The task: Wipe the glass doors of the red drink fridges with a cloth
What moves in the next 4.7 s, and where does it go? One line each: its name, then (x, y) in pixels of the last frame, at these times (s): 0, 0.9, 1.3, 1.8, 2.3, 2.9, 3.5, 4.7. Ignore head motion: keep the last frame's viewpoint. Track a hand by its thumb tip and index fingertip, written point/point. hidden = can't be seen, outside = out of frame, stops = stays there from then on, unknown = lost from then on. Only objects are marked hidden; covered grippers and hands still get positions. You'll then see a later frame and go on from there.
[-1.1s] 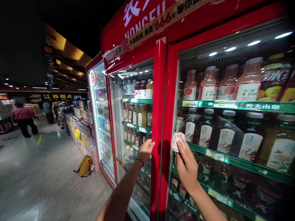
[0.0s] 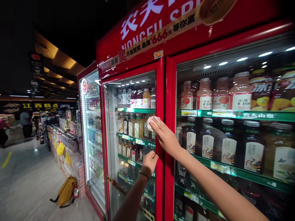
white cloth: (152, 123) (145, 81) (145, 78) (147, 79) (145, 80) (147, 77) (147, 81) (152, 76)
left hand: (160, 153)/(155, 159) (129, 106)/(129, 101) (128, 105)/(127, 98) (127, 105)/(127, 98) (124, 93)/(125, 87) (131, 93)/(133, 86) stops
right hand: (160, 132)/(150, 121) (143, 87)/(144, 78) (144, 85)/(147, 76) (143, 87)/(147, 78) (143, 86)/(145, 76) (144, 84)/(148, 73) (147, 81)/(146, 79) (152, 79)/(154, 74)

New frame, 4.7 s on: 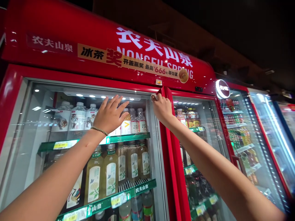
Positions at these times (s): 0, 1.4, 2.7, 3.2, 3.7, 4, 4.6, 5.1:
white cloth: (153, 98) (147, 95) (140, 95) (135, 92) (131, 95) (130, 95) (125, 94) (120, 91)
left hand: (127, 112)/(129, 102) (125, 111)/(126, 101) (111, 105)/(113, 96) (111, 104)/(111, 94) (111, 105)/(111, 94) (110, 104)/(110, 94) (109, 103)/(110, 95) (100, 101)/(102, 92)
right hand: (158, 101)/(153, 96) (151, 99)/(147, 96) (142, 101)/(137, 95) (139, 101)/(133, 94) (135, 101)/(130, 95) (134, 102)/(129, 96) (126, 102)/(123, 93) (120, 100)/(118, 92)

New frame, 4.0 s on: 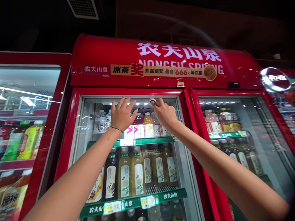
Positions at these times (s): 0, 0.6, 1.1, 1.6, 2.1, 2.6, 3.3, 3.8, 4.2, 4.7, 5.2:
white cloth: (153, 101) (148, 100) (144, 97) (136, 99) (134, 100) (148, 97) (132, 96) (122, 97) (118, 99) (114, 96) (100, 97)
left hand: (137, 110)/(136, 101) (135, 109)/(136, 102) (128, 107)/(129, 100) (115, 115)/(119, 107) (109, 112)/(111, 104) (109, 113)/(111, 104) (108, 112)/(108, 103) (107, 111)/(107, 103) (102, 115)/(105, 104) (93, 115)/(95, 105) (84, 110)/(82, 101)
right hand: (158, 106)/(152, 101) (150, 107)/(146, 99) (144, 106)/(142, 99) (140, 107)/(137, 99) (138, 106)/(136, 99) (151, 104)/(146, 96) (137, 103)/(131, 96) (128, 103)/(122, 97) (123, 104)/(118, 98) (116, 102)/(112, 97) (106, 103)/(102, 97)

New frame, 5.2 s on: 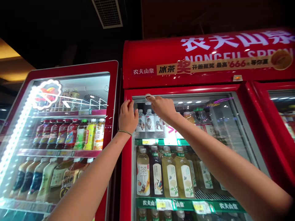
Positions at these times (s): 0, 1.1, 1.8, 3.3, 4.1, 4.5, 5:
white cloth: (149, 97) (135, 102) (140, 101) (178, 99) (171, 103) (178, 99) (153, 107)
left hand: (136, 110)/(134, 101) (126, 110)/(131, 102) (126, 110)/(132, 103) (149, 107)/(153, 101) (150, 108)/(153, 102) (149, 111)/(152, 104) (137, 124)/(138, 125)
right hand: (156, 102)/(149, 97) (140, 107)/(133, 102) (145, 108)/(137, 103) (179, 107)/(170, 98) (175, 109)/(167, 101) (177, 109)/(170, 100) (157, 113)/(148, 109)

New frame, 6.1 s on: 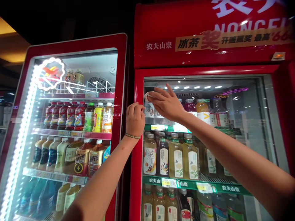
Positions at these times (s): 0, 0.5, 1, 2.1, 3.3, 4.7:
white cloth: (148, 97) (148, 95) (164, 85) (176, 92) (202, 86) (233, 94)
left hand: (139, 110)/(145, 110) (141, 110)/(148, 111) (146, 113)/(153, 111) (169, 110)/(170, 103) (188, 110)/(192, 103) (191, 115)/(200, 106)
right hand: (154, 100)/(144, 96) (157, 101)/(147, 96) (165, 97)/(157, 89) (182, 98)/(172, 91) (204, 99)/(194, 90) (233, 103)/(237, 86)

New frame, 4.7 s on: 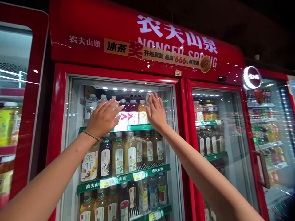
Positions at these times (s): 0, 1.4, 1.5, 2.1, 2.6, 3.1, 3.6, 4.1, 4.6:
white cloth: (149, 98) (172, 102) (173, 103) (164, 109) (156, 114) (164, 105) (158, 118) (160, 110) (160, 113)
left hand: (118, 116)/(125, 108) (145, 119)/(150, 112) (145, 119)/(150, 112) (145, 119)/(150, 112) (145, 119)/(149, 112) (142, 117)/(145, 112) (141, 116)/(145, 112) (138, 115)/(143, 112) (139, 116)/(142, 113)
right hand: (150, 106)/(151, 92) (168, 112)/(169, 100) (168, 112)/(170, 101) (163, 121)/(161, 109) (159, 121)/(157, 109) (161, 117)/(160, 105) (163, 121)/(157, 118) (161, 124)/(154, 112) (164, 115)/(158, 108)

